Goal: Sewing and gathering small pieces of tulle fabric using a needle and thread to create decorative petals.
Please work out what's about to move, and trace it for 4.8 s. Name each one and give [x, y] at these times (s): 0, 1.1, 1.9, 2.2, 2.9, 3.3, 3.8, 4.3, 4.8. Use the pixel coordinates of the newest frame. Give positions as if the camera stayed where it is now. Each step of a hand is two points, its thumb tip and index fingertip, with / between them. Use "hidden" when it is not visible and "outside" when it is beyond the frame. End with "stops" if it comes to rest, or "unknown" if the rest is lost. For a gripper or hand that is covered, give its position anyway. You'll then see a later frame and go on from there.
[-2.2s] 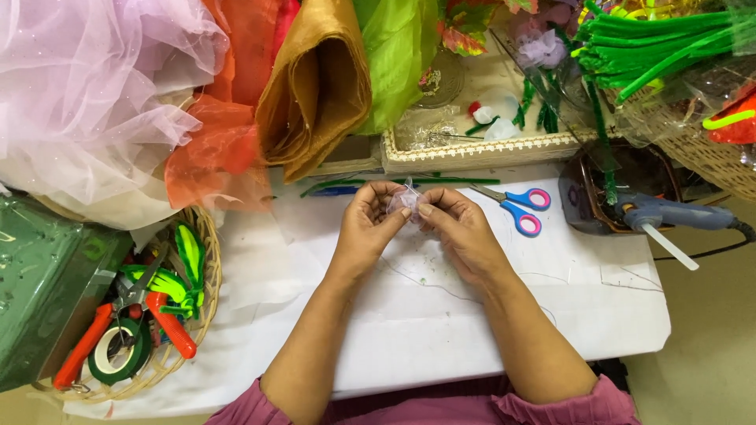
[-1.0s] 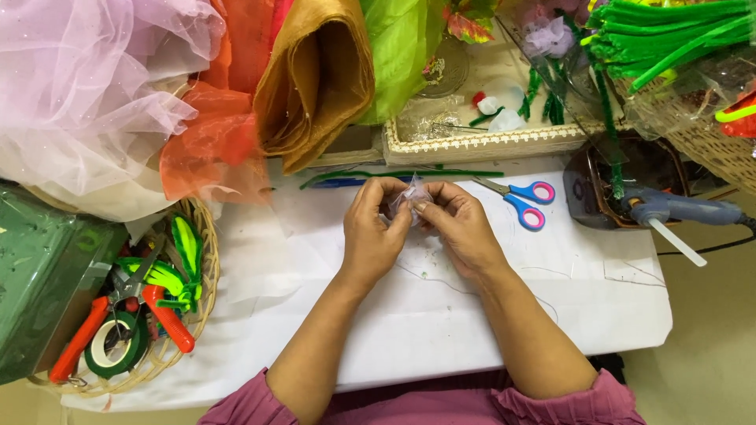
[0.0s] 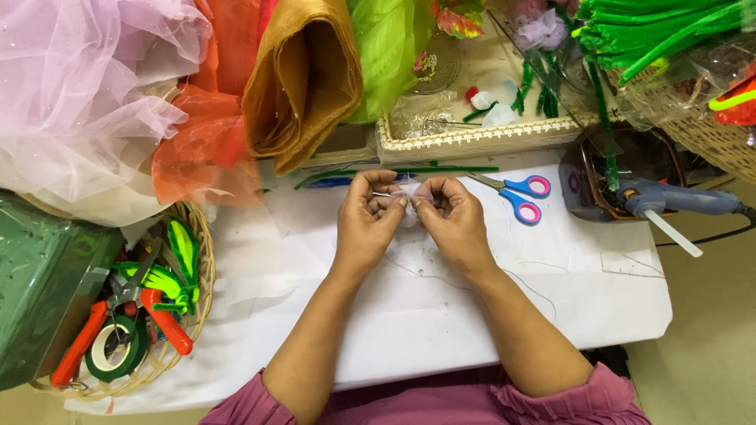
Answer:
sewing needle with thread: [385, 195] [390, 199] [388, 199] [392, 200] [405, 186] [412, 178] [424, 176] [431, 172] [430, 171]
left hand: [401, 202]/[390, 174] [406, 204]/[399, 182] [405, 204]/[398, 182] [411, 206]/[403, 183] [407, 205]/[409, 196] [405, 200]/[403, 197] [411, 207]/[411, 198] [411, 209]/[407, 200] [407, 211]/[404, 202]
right hand: [416, 201]/[419, 195] [414, 202]/[414, 196] [416, 204]/[416, 196] [422, 200]/[422, 191] [417, 202]/[424, 193] [424, 195]/[423, 188] [426, 196]/[429, 193] [430, 195]/[429, 190] [439, 195]/[430, 184]

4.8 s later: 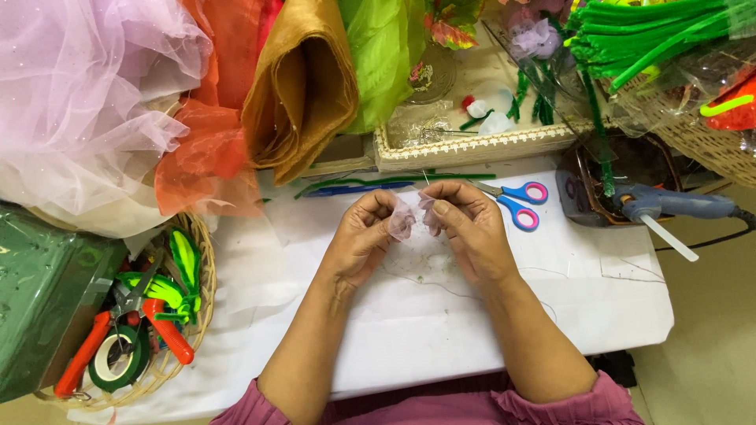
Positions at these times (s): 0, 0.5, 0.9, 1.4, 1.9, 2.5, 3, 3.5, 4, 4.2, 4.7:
small lilac tulle piece: [411, 217] [413, 222] [400, 211] [401, 206] [408, 202] [398, 190] [426, 192] [406, 197] [409, 205] [403, 207] [404, 213]
sewing needle with thread: [426, 178] [412, 182] hidden hidden hidden hidden hidden [421, 180] [440, 164] [436, 206] [427, 200]
left hand: [405, 218]/[403, 209] [409, 217]/[406, 214] [398, 205]/[392, 203] [398, 203]/[400, 199] [412, 216]/[403, 189] [403, 205]/[390, 186] [415, 214]/[408, 184] [400, 201]/[389, 175] [395, 204]/[401, 182] [394, 201]/[395, 190] [400, 204]/[402, 200]
right hand: [436, 202]/[427, 191] [426, 202]/[415, 190] [422, 206]/[414, 193] [421, 204]/[421, 197] [427, 196]/[427, 201] [440, 187]/[437, 183] [434, 193]/[431, 185] [427, 195]/[426, 178] [420, 204]/[424, 172] [417, 209]/[413, 188] [415, 204]/[415, 200]

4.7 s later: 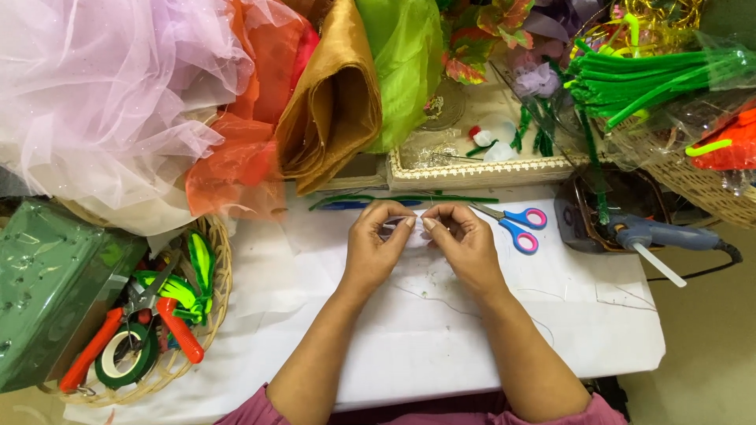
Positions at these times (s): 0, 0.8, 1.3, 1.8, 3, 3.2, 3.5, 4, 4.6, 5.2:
small lilac tulle piece: [413, 229] [393, 218] [391, 219] [396, 222] [399, 223] [399, 222] [401, 223] [399, 223] [399, 224] [403, 228]
sewing needle with thread: [436, 219] [424, 209] [421, 214] [418, 218] stops
left hand: [411, 221]/[413, 217] [404, 217]/[403, 210] [404, 213]/[401, 208] [400, 210]/[403, 202] [401, 212]/[406, 206] [408, 219]/[406, 207] [409, 216]/[411, 209] [405, 216]/[411, 213] [408, 217]/[411, 216] [411, 221]/[413, 219]
right hand: [424, 221]/[425, 218] [442, 216]/[442, 204] [436, 219]/[429, 215] [431, 223]/[421, 217] [430, 223]/[421, 216] [431, 221]/[422, 216] [432, 221]/[423, 216] [430, 220]/[420, 217] [428, 220]/[420, 218] [428, 223]/[427, 214]

